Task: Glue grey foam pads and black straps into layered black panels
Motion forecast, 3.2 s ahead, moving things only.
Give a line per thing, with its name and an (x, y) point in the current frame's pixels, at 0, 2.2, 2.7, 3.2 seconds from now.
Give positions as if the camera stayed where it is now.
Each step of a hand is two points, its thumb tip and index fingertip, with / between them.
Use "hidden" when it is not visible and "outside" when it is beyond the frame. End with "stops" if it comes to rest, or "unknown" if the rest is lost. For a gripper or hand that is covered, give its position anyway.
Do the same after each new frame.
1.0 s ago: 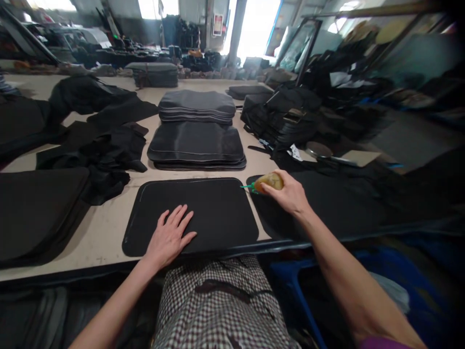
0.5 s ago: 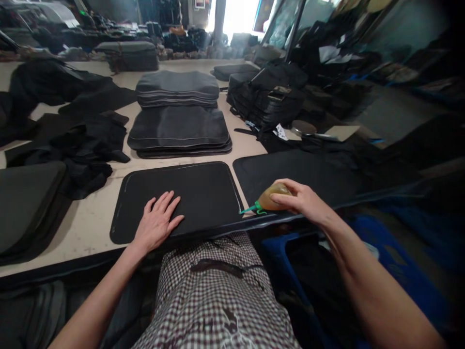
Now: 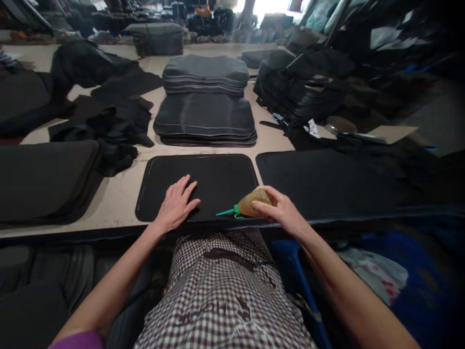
left hand: (198, 200)/(196, 183) (83, 280)/(79, 265) unknown

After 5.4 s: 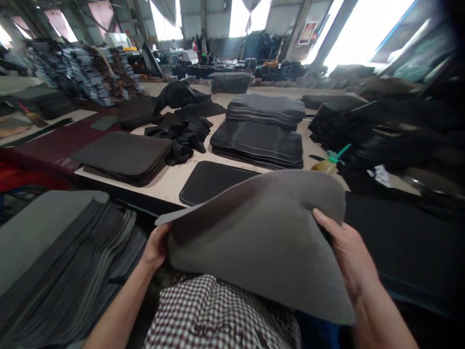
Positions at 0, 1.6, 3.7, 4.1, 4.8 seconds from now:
grey foam pad: (258, 238) (279, 159) (248, 180) (242, 186) (244, 185)
left hand: (174, 224)/(177, 219) (191, 134)/(198, 137) (205, 171)/(200, 156) stops

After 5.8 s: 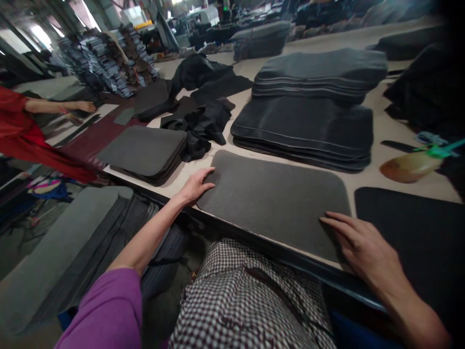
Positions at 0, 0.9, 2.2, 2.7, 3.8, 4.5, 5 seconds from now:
glue bottle with green nozzle: (411, 166) (411, 166) (411, 166) (413, 164) (245, 180) (225, 181) (231, 165)
left hand: (214, 185)/(216, 169) (228, 182)/(228, 168) (236, 201)/(230, 180) (233, 203)/(229, 182) (252, 207)/(250, 185) stops
right hand: (335, 232)/(320, 220) (325, 232)/(319, 220) (331, 231)/(325, 220) (413, 172)/(458, 163) (238, 178)/(241, 167) (214, 182)/(218, 167) (218, 166)/(222, 153)

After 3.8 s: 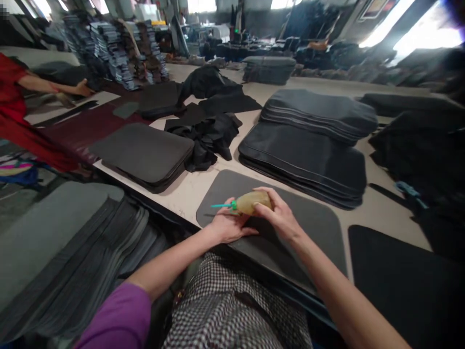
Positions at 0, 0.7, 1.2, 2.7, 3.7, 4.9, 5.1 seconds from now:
glue bottle with green nozzle: (251, 203) (230, 200) (237, 183) (326, 195) (418, 262) (290, 249) (248, 225)
left hand: (257, 233)/(256, 209) (259, 234)/(253, 205) (259, 232)/(256, 209) (254, 212)/(251, 192) (251, 212)/(249, 193) (222, 202)/(222, 198) (216, 212)/(216, 206)
right hand: (253, 205)/(254, 192) (225, 204)/(229, 187) (230, 186)/(234, 172) (324, 193)/(336, 188) (437, 262)/(442, 258) (303, 264)/(298, 238) (249, 230)/(256, 217)

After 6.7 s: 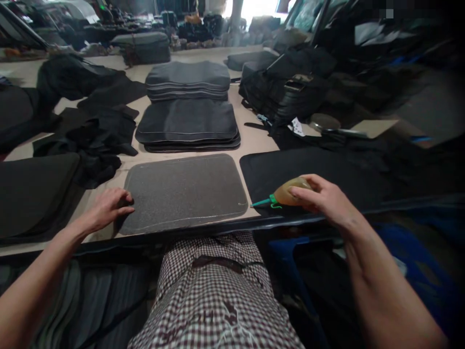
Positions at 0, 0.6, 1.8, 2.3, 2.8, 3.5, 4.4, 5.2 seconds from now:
glue bottle with green nozzle: (291, 192) (271, 164) hidden (263, 137) stops
black fabric strap: hidden hidden hidden hidden (82, 148) (206, 205) (211, 187) (211, 186)
left hand: (134, 207)/(129, 201) (168, 194)/(168, 185) (89, 185)/(94, 183) (104, 140)/(101, 136) (88, 116)/(89, 115) (183, 162)/(179, 168) (204, 156)/(200, 158) (207, 162)/(204, 163)
right hand: (290, 188)/(293, 184) (268, 161)/(277, 157) unknown

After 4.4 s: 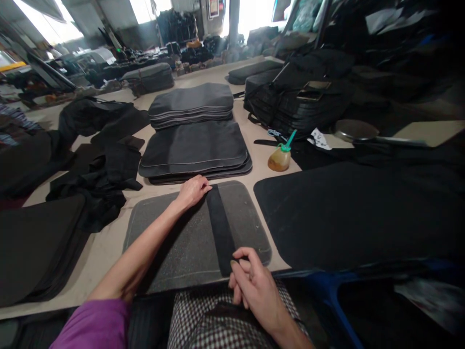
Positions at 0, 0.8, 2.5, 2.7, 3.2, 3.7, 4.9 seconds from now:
black fabric strap: (221, 229) (220, 228) (211, 228) stops
black fabric strap: hidden hidden hidden hidden (103, 203) (57, 159) (158, 252)
left hand: (211, 187)/(207, 188) (214, 196)/(211, 195) (129, 195)/(128, 184) (119, 207)/(125, 202) (114, 195)/(110, 193) (8, 152)/(22, 157) (152, 203)/(151, 206)
right hand: (232, 258)/(234, 257) (233, 266)/(228, 264) (219, 284)/(210, 274) (217, 285)/(208, 274) (215, 295)/(204, 287) (215, 294)/(202, 287) (157, 277)/(165, 271)

